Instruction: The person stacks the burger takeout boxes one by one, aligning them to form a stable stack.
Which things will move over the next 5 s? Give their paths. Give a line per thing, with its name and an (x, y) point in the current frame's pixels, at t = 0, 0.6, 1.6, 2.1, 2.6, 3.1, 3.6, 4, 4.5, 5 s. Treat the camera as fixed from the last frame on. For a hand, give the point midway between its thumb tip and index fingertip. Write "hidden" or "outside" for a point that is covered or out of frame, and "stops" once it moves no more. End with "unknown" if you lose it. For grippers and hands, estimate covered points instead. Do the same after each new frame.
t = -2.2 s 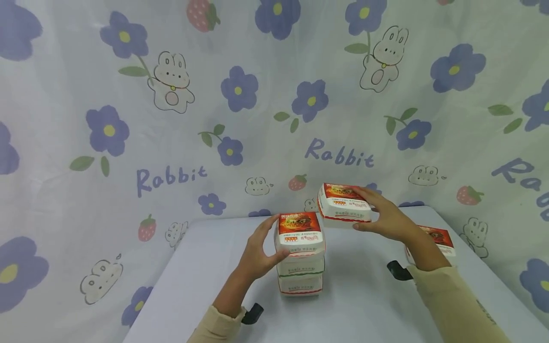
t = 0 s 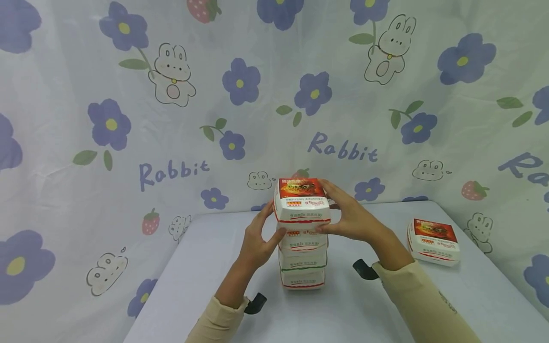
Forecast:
left hand: (271, 215) (270, 218) (268, 221) (268, 222) (267, 222) (265, 220) (264, 215) (263, 214) (264, 213) (268, 204)
right hand: (307, 206) (306, 208) (306, 209) (307, 209) (307, 210) (313, 211) (336, 218) (363, 225) (400, 225) (417, 229)

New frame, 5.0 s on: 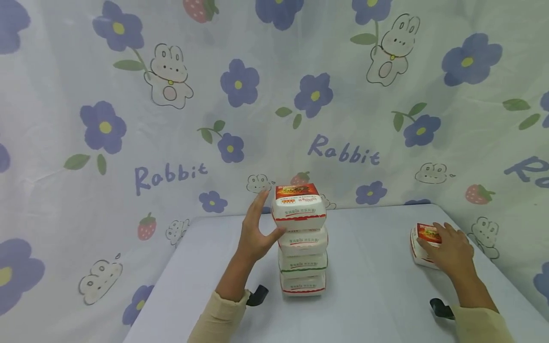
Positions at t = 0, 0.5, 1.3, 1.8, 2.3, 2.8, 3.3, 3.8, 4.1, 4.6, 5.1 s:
red and white burger box: (434, 246) (433, 245) (411, 238) (403, 229) (390, 207) (373, 185) (340, 172) (315, 175) (309, 178) (301, 181) (303, 181)
left hand: (267, 210) (270, 204) (272, 207) (271, 207) (272, 204) (272, 202) (272, 198) (272, 186) (272, 185) (266, 188) (268, 188)
right hand: (421, 234) (433, 240) (409, 245) (399, 234) (389, 212) (369, 189) (336, 174) (313, 174) (307, 176) (306, 180) (307, 182)

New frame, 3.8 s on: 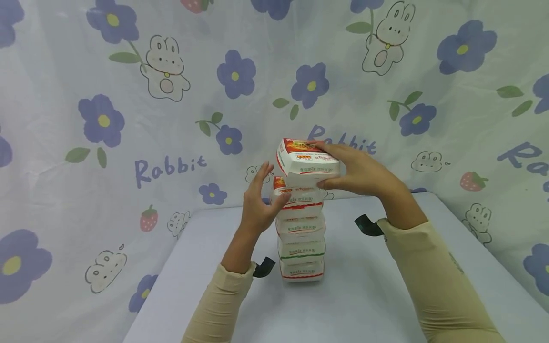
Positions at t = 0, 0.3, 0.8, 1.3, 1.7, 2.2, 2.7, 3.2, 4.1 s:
red and white burger box: (308, 162) (301, 165) (295, 168) (296, 169) (297, 172) stops
left hand: (269, 176) (269, 175) (264, 178) (265, 179) (265, 183) (266, 187) (267, 187) (268, 190) (266, 193)
right hand: (308, 164) (303, 166) (302, 170) (303, 172) (303, 175) (306, 179) stops

